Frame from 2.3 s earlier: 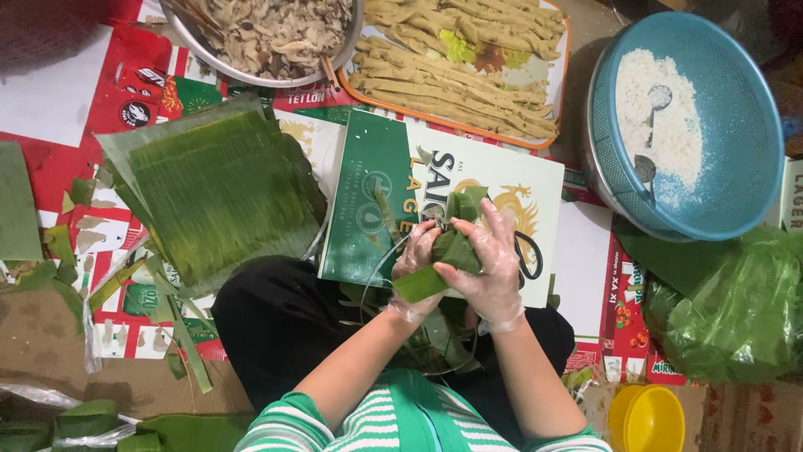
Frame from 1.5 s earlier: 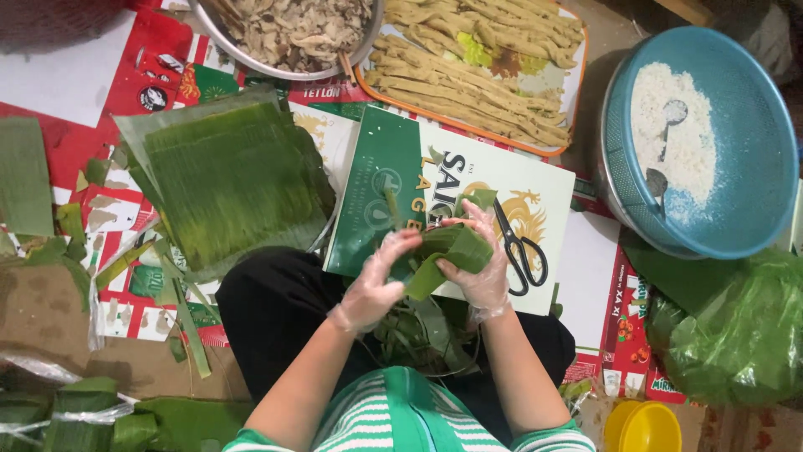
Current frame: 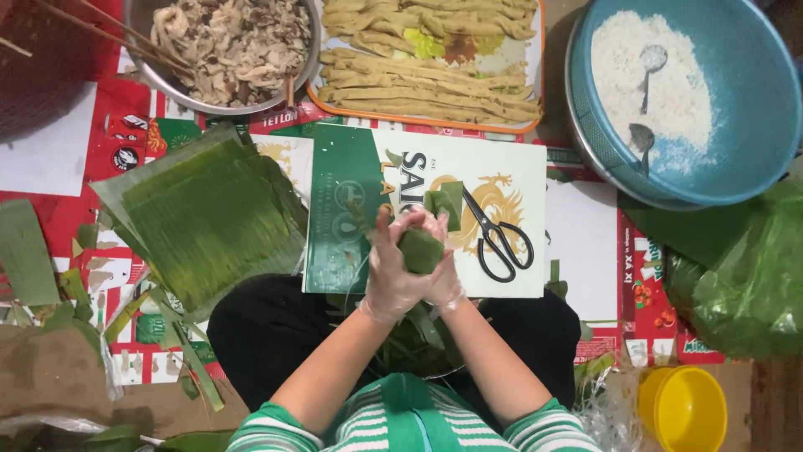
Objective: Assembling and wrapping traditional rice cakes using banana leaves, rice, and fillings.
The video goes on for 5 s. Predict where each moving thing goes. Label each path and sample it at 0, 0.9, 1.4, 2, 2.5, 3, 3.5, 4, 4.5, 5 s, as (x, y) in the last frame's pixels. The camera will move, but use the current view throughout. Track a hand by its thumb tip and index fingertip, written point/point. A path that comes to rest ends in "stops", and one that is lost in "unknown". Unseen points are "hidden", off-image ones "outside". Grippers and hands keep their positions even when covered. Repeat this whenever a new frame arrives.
banana-leaf wrapped rice cake: (420, 251) (414, 243) (417, 247) (420, 258) (422, 252) (432, 250) (415, 243) (428, 235) (448, 258) (463, 277)
clear plastic tying string: hidden hidden hidden hidden hidden hidden hidden hidden (434, 288) (436, 269)
left hand: (455, 255)/(379, 207) (442, 257)/(405, 221) (437, 257)/(405, 221) (443, 274)/(422, 232) (444, 266)/(418, 227) (435, 271)/(424, 228) (453, 244)/(406, 202) (459, 245)/(426, 210) (463, 264)/(462, 226) (458, 246)/(466, 256)
right hand: (394, 253)/(406, 219) (445, 248)/(440, 245) (447, 257)/(443, 256) (460, 265)/(469, 270) (422, 308)/(462, 198) (402, 256)/(428, 231) (410, 251)/(421, 223) (365, 353)/(368, 356) (497, 279)/(466, 266) (472, 247)/(465, 253)

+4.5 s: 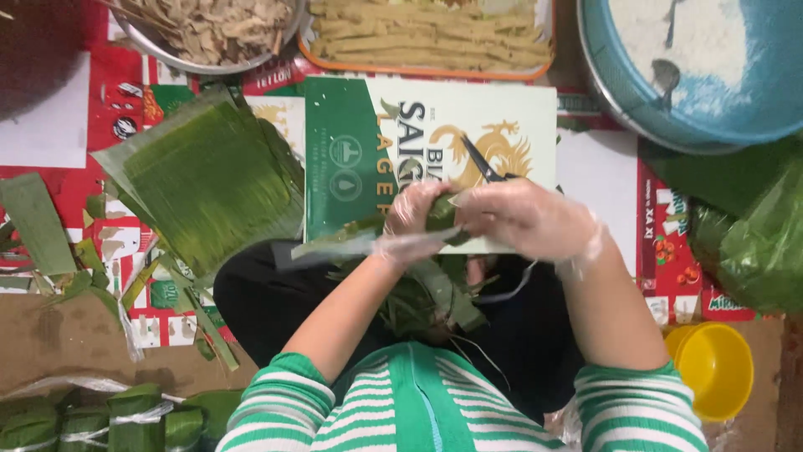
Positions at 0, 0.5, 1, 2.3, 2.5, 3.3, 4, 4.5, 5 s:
banana-leaf wrapped rice cake: (442, 218) (454, 232) (451, 191) (481, 213) (473, 209) (449, 154) (445, 162) (423, 218) (427, 241)
clear plastic tying string: (420, 239) (426, 225) (418, 205) (466, 211) (458, 206) (446, 158) (450, 174) (443, 201) (426, 189)
left hand: (457, 225)/(454, 185) (445, 198)/(457, 212) (463, 196)/(445, 156) (473, 211)/(465, 184) (477, 215)/(460, 180) (461, 171)/(437, 142) (459, 177)/(428, 145) (421, 198)/(415, 192) (421, 208)/(430, 201)
right hand: (484, 227)/(450, 214) (461, 201)/(454, 207) (471, 208)/(467, 198) (465, 202)/(463, 191) (465, 188)/(459, 177) (470, 193)/(456, 191) (464, 200)/(455, 205) (429, 192)/(430, 188) (412, 191)/(410, 186)

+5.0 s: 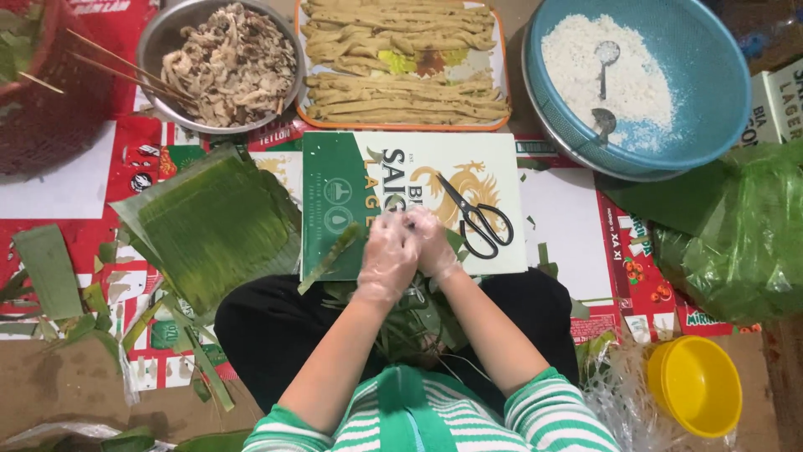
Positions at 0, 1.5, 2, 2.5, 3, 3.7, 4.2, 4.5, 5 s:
banana-leaf wrapped rice cake: (412, 270) (412, 262) (410, 261) (408, 259) (408, 261) (407, 255) (407, 258) (409, 264) (412, 262)
clear plastic tying string: (408, 223) (399, 226) (400, 222) (403, 222) (405, 221) (410, 220) (397, 220) (391, 221) (401, 218)
left hand: (403, 239)/(411, 232) (400, 227)/(403, 226) (400, 226)/(396, 227) (396, 223)/(396, 225) (403, 225)/(399, 224) (398, 227)/(390, 230) (396, 224)/(387, 230) (389, 212)/(384, 227) (393, 227)/(393, 227)
right hand: (395, 226)/(394, 222) (398, 240)/(396, 222) (403, 227)/(402, 223) (403, 233)/(405, 222) (423, 197)/(421, 209) (427, 186)/(423, 194) (400, 222)/(399, 218) (387, 226)/(390, 219) (396, 222)/(395, 216)

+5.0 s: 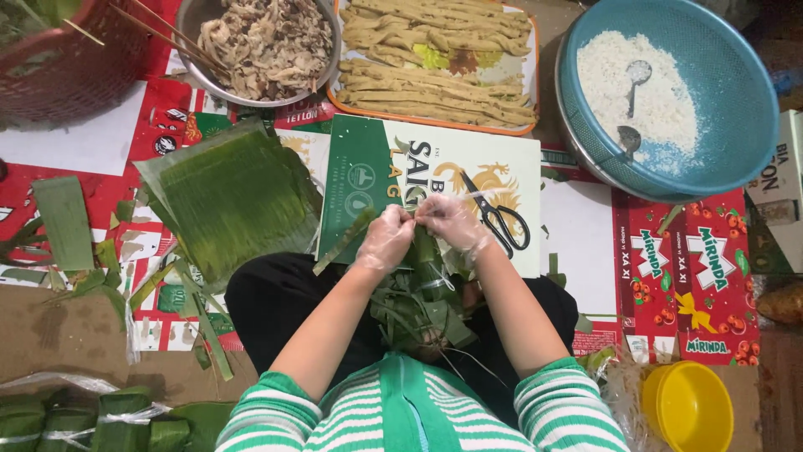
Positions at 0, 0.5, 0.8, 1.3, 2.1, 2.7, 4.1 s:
banana-leaf wrapped rice cake: (428, 261) (433, 267) (424, 264) (421, 256) (421, 256) (421, 256) (428, 294)
black scissors: (497, 216) (497, 216) (497, 216) (497, 216) (488, 288) (482, 238) (489, 236)
clear plastic tying string: (420, 216) (421, 220) (425, 217) (424, 228) (412, 228) (411, 220) (434, 250)
left hand: (413, 224)/(413, 224) (422, 225)/(420, 223) (419, 223)/(425, 220) (410, 210)/(409, 210) (408, 254)/(403, 261) (280, 260)/(279, 257) (412, 300)/(423, 271)
right hand: (417, 219)/(416, 214) (420, 224)/(422, 222) (427, 218)/(421, 218) (433, 236)/(433, 238) (476, 296)/(470, 293) (477, 260)/(483, 254) (436, 289)/(430, 281)

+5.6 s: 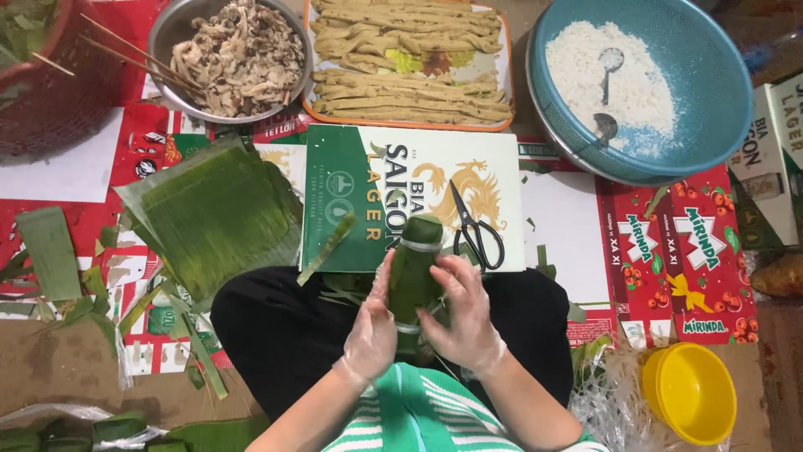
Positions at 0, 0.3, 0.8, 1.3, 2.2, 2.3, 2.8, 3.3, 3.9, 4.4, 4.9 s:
banana-leaf wrapped rice cake: (413, 279) (414, 275) (412, 282) (400, 304) (400, 300) (398, 296) (396, 301) (394, 296) (394, 296) (400, 291) (380, 279)
clear plastic tying string: (420, 246) (423, 242) (410, 251) (406, 256) (400, 265) (398, 261) (401, 264) (396, 260) (395, 261) (387, 257) (379, 252)
left hand: (378, 303)/(395, 252) (378, 303)/(396, 249) (407, 323)/(394, 251) (390, 283)/(403, 269) (410, 327)/(393, 257) (418, 322)/(387, 255) (420, 326)/(396, 259) (415, 316)/(387, 254) (410, 317)/(389, 259) (404, 319)/(392, 253) (386, 304)/(363, 244)
right hand: (421, 310)/(433, 268) (418, 307)/(417, 280) (429, 309)/(434, 263) (413, 306)/(430, 307) (424, 302)/(411, 296) (409, 311)/(405, 287) (408, 310)/(416, 307) (414, 296)/(424, 295) (416, 297)/(417, 297) (403, 306)/(413, 304) (410, 294)/(423, 303)

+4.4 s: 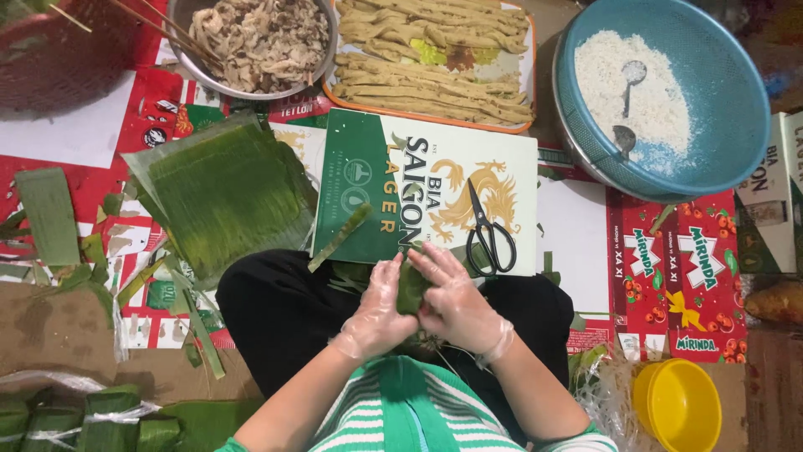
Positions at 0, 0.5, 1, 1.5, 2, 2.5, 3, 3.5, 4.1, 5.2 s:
banana-leaf wrapped rice cake: (410, 291) (390, 277) (380, 277) (400, 296) (403, 284) (400, 304) (390, 276) (394, 272) (390, 269) (385, 282)
clear plastic tying string: (398, 255) (390, 250) (380, 248) (405, 254) (403, 256) (399, 248) (394, 241) stops
left hand: (412, 320)/(403, 252) (396, 304)/(376, 241) (394, 305)/(376, 244) (413, 328)/(390, 254) (422, 324)/(386, 259) (402, 325)/(388, 270) (391, 312)/(370, 250) (409, 309)/(379, 254) (400, 296)/(361, 255) (390, 317)/(391, 268)
right hand: (415, 307)/(426, 306) (427, 296)/(439, 307) (439, 290)/(442, 297) (419, 288)/(419, 292) (412, 294)/(418, 284) (433, 275)/(418, 259) (468, 271)/(461, 277) (406, 280)/(408, 278) (404, 291)/(405, 284) (389, 308)/(414, 243)

